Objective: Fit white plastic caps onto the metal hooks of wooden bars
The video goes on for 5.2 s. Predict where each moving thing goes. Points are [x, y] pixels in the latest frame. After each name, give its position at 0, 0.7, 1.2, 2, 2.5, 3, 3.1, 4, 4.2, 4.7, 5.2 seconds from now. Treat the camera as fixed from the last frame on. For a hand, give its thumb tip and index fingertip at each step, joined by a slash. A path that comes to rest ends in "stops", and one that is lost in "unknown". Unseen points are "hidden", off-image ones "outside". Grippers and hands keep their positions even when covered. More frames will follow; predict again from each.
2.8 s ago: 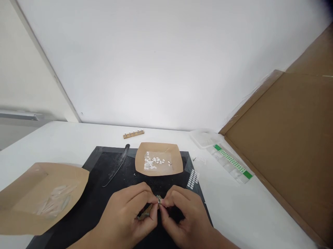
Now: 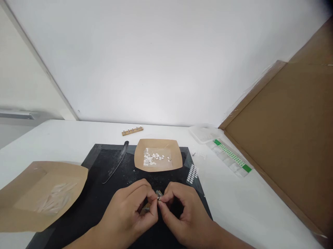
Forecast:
left hand: [152, 197]/[154, 207] [151, 199]/[153, 207] [151, 200]/[155, 206] [151, 206]/[154, 209] [159, 207]/[154, 209] [159, 207]/[156, 207] [157, 207]/[156, 205] [155, 205]/[157, 205] [153, 204]/[156, 204] [152, 200]/[154, 206] [158, 202]/[156, 203]
right hand: [162, 204]/[164, 209] [162, 203]/[164, 208] [163, 204]/[164, 210] [162, 207]/[164, 213] [161, 208]/[165, 214] [162, 205]/[165, 212] [163, 205]/[164, 212] [162, 205]/[162, 206] [161, 206]/[161, 206] [162, 202]/[157, 204] [161, 199]/[161, 204]

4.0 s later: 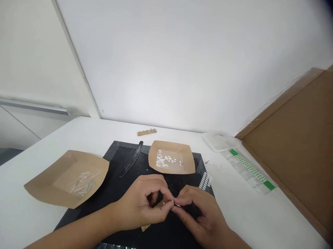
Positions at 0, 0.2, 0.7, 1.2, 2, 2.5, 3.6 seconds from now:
small metal peg with white cap: [176, 204] [176, 204] [173, 202] [175, 205] [189, 183] [182, 193] [181, 192]
wooden bar with grey-tipped pegs: [159, 207] [159, 207] [159, 207] [159, 207] [162, 208] [164, 205] [169, 203]
left hand: [169, 205]/[171, 205] [167, 204]/[170, 204] [167, 200]/[168, 206] [172, 202]/[170, 203] [172, 225]/[167, 198] [165, 224]/[161, 206] [173, 210]/[173, 200]
right hand: [175, 206]/[176, 208] [174, 207]/[175, 207] [175, 204]/[171, 205] [174, 201]/[174, 205] [185, 183]/[189, 185] [184, 188]/[182, 191] [183, 189]/[182, 190]

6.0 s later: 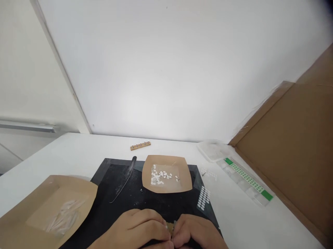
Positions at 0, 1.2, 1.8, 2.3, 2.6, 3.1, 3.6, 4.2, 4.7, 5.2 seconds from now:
small metal peg with white cap: hidden hidden [175, 242] [175, 238] [174, 241] [175, 243] [174, 242] [175, 244] outside outside
wooden bar with grey-tipped pegs: [170, 228] hidden hidden hidden hidden hidden hidden [155, 228] stops
left hand: [167, 248]/[177, 247] [170, 241]/[169, 248] [168, 238]/[170, 243] [169, 238]/[177, 239] [168, 239]/[175, 240] [163, 238]/[174, 238] [164, 238]/[178, 237] [170, 234]/[178, 241] [173, 245]/outside [171, 243]/outside
right hand: outside outside/[175, 248] [172, 246]/[172, 243] [176, 235]/[175, 238] [177, 238]/[175, 241] outside/[174, 247] [178, 243]/[173, 244] [183, 241]/[177, 244] [184, 245]/[179, 248] [180, 244]/[178, 248]

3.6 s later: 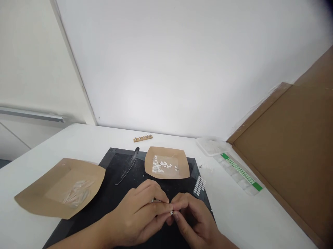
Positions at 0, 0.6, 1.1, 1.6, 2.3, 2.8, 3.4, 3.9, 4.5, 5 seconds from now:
small metal peg with white cap: [172, 212] [173, 213] [172, 216] [171, 218] [172, 208] [169, 205] [166, 208] [168, 208] [170, 207] [171, 211]
left hand: [163, 210]/[175, 207] [168, 206]/[175, 208] [171, 213]/[175, 214] [169, 213]/[174, 217] [167, 206]/[174, 210] [164, 202]/[172, 206] [159, 209]/[165, 211] [165, 213]/[169, 208] [168, 212]/[171, 206] [168, 216]/[173, 208]
right hand: [175, 214]/[171, 213] [179, 213]/[174, 214] [180, 214]/[175, 216] [176, 215]/[174, 217] [177, 209]/[175, 211] [174, 206]/[173, 211] [170, 210]/[170, 210] [171, 210]/[169, 208] [173, 210]/[172, 209] [174, 212]/[172, 213]

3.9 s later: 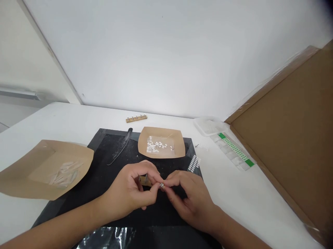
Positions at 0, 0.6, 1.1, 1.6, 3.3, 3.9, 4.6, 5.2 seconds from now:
small metal peg with white cap: [162, 185] [164, 185] [165, 189] [165, 189] [167, 194] [168, 195] [166, 181] [164, 182]
left hand: [159, 190]/[163, 186] [162, 190]/[165, 184] [161, 194]/[167, 186] [160, 192]/[167, 186] [161, 189]/[166, 199] [163, 196]/[173, 196] [160, 184]/[167, 182] [158, 181]/[162, 187]
right hand: [166, 188]/[163, 186] [167, 187]/[166, 187] [168, 190]/[166, 191] [167, 191]/[166, 190] [173, 192]/[172, 194] [173, 191]/[173, 194] [171, 183]/[170, 182] [170, 187]/[166, 185]

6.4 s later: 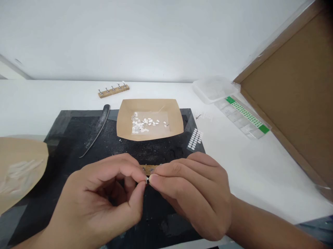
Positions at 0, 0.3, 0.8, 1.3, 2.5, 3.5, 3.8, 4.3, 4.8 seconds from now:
small metal peg with white cap: [148, 179] [148, 177] [147, 176] [147, 179] [148, 176] [153, 177] [153, 175] [121, 139] [110, 133]
left hand: [140, 187]/[145, 186] [141, 184]/[146, 183] [141, 179]/[145, 186] [142, 182]/[143, 186] [147, 178]/[145, 182] [151, 183]/[153, 180] [153, 178]/[150, 179] [111, 145]/[114, 146] [102, 133]/[110, 134]
right hand: [159, 183]/[156, 180] [160, 183]/[156, 179] [156, 181]/[155, 179] [152, 179]/[156, 182] [154, 176]/[156, 179] [164, 172]/[159, 180] [163, 171]/[160, 179] [168, 167]/[168, 148] [169, 165]/[161, 158]

